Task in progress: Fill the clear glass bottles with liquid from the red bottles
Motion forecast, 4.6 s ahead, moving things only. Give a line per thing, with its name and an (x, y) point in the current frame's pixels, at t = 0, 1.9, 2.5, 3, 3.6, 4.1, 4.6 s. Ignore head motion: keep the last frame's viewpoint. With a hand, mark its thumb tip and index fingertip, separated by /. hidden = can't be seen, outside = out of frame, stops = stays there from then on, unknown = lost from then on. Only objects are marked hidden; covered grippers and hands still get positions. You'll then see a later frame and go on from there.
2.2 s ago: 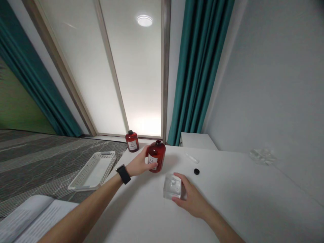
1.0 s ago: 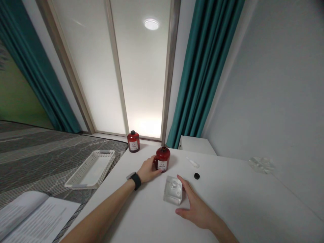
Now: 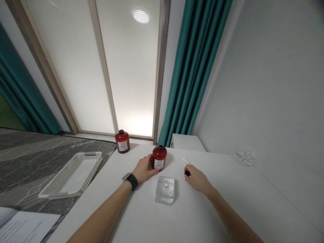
small black bottle cap: (187, 173) (158, 148) (158, 151) (165, 150) (168, 156) (169, 157) (171, 159)
left hand: (158, 170)/(156, 158) (159, 171)/(158, 156) (158, 175)/(160, 159) (150, 163)/(150, 156) (154, 172)/(154, 156) (152, 170)/(152, 153) (153, 172)/(154, 154)
right hand: (187, 176)/(185, 174) (162, 150)/(162, 150) (162, 152)/(163, 153) (169, 150)/(169, 149) (171, 156)/(170, 156) (173, 156)/(171, 157) (173, 158)/(173, 160)

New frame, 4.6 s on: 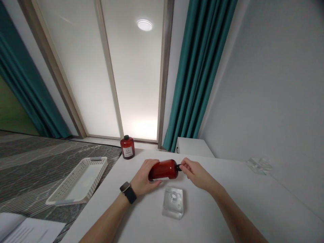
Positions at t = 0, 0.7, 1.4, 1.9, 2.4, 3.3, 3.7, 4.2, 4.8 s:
red bottle with white label: (164, 170) (164, 168) (165, 171) (166, 173) (161, 163) (169, 169) (170, 166) (167, 163) (143, 151)
small black bottle cap: (179, 167) (184, 164) (182, 166) (184, 169) (166, 148) (157, 167) (164, 159) (167, 152) (143, 141)
left hand: (160, 180)/(160, 161) (159, 175)/(154, 159) (159, 177)/(158, 164) (163, 183)/(159, 166) (159, 170)/(158, 162) (159, 166)/(157, 166) (157, 164)/(157, 160) (152, 174)/(156, 174) (137, 172)/(141, 164)
right hand: (181, 166)/(181, 168) (186, 164)/(183, 162) (184, 170)/(181, 165) (184, 171)/(183, 169) (179, 160)/(178, 153) (173, 179)/(168, 159) (171, 178)/(170, 161) (166, 171)/(167, 159) (144, 159)/(145, 149)

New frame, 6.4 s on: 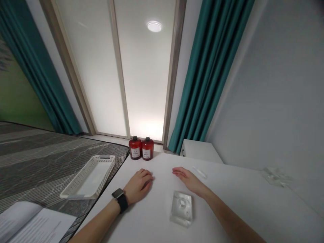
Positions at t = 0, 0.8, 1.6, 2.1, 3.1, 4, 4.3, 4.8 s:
square clear glass bottle: (182, 209) (181, 206) (185, 201) (185, 202) (185, 202) (185, 205) (186, 205) (188, 207)
clear bottle lid: (200, 173) (200, 173) (200, 173) (200, 172) (207, 190) (189, 195) (187, 196) (186, 195)
left hand: (149, 183)/(154, 181) (175, 224)/(180, 189) (179, 216)/(181, 186) (180, 218)/(181, 187) (180, 218)/(181, 187) (182, 219)/(182, 188) (182, 217)/(181, 186) (188, 203)/(186, 194)
right hand: (175, 174)/(172, 170) (200, 202)/(191, 194) (204, 187)/(200, 181) (201, 176)/(202, 172) (209, 188)/(207, 189) (187, 200)/(185, 195) (195, 198)/(191, 180) (207, 195)/(198, 180)

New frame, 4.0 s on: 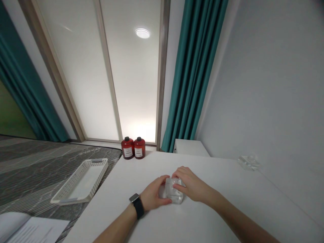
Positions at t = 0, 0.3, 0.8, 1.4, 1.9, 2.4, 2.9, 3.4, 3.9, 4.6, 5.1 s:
left hand: (170, 203)/(171, 178) (170, 201)/(169, 176) (175, 188)/(173, 181) (171, 191)/(172, 182) (176, 191)/(172, 179) (170, 184)/(167, 182) (170, 185)/(167, 181) (172, 188)/(170, 182) (171, 187)/(167, 173) (175, 186)/(174, 181) (171, 199)/(170, 176)
right hand: (174, 186)/(172, 182) (180, 183)/(176, 170) (189, 180)/(183, 169) (188, 183)/(183, 173) (182, 185)/(180, 175) (184, 186)/(183, 175) (185, 188)/(184, 172) (183, 187)/(182, 173) (183, 187)/(183, 173) (183, 190)/(181, 174) (181, 191)/(175, 178)

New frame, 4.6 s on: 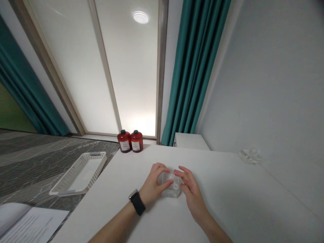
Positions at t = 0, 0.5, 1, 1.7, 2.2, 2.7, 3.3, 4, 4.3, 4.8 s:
left hand: (171, 180)/(171, 175) (167, 193)/(166, 170) (167, 195)/(167, 174) (165, 187)/(168, 169) (170, 190)/(170, 168) (170, 189)/(169, 168) (171, 188)/(168, 168) (169, 189)/(168, 168) (170, 189)/(167, 170) (172, 193)/(166, 175)
right hand: (180, 184)/(178, 168) (178, 185)/(171, 172) (173, 182)/(167, 179) (175, 180)/(166, 177) (172, 177)/(167, 176) (172, 177)/(167, 175) (171, 176)/(169, 175) (172, 176)/(168, 175) (171, 175)/(167, 175) (170, 178)/(171, 176)

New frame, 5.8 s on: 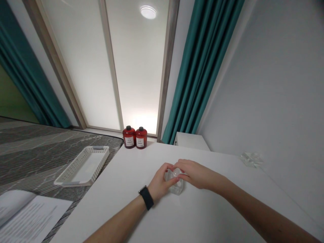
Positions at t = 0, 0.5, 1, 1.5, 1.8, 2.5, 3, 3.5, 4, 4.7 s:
square clear glass bottle: (175, 183) (176, 183) (176, 183) (176, 181) (176, 184) (175, 183) (172, 177) (173, 176) (177, 175) (209, 168)
clear bottle lid: (176, 173) (175, 173) (175, 175) (177, 174) (175, 177) (176, 175) (172, 172) (174, 171) (177, 170) (209, 165)
left hand: (179, 178)/(175, 172) (180, 177)/(174, 173) (180, 176)/(176, 174) (179, 184)/(174, 169) (177, 190)/(175, 172) (170, 186)/(170, 165) (169, 186)/(169, 166) (168, 184)/(169, 164) (174, 185)/(174, 168) (208, 176)/(206, 162)
right hand: (178, 175)/(173, 174) (178, 176)/(174, 175) (176, 175)/(172, 177) (178, 177)/(175, 172) (176, 180)/(174, 177) (176, 182)/(171, 172) (176, 185)/(176, 162) (177, 187)/(178, 165) (180, 186)/(179, 165) (215, 177)/(212, 162)

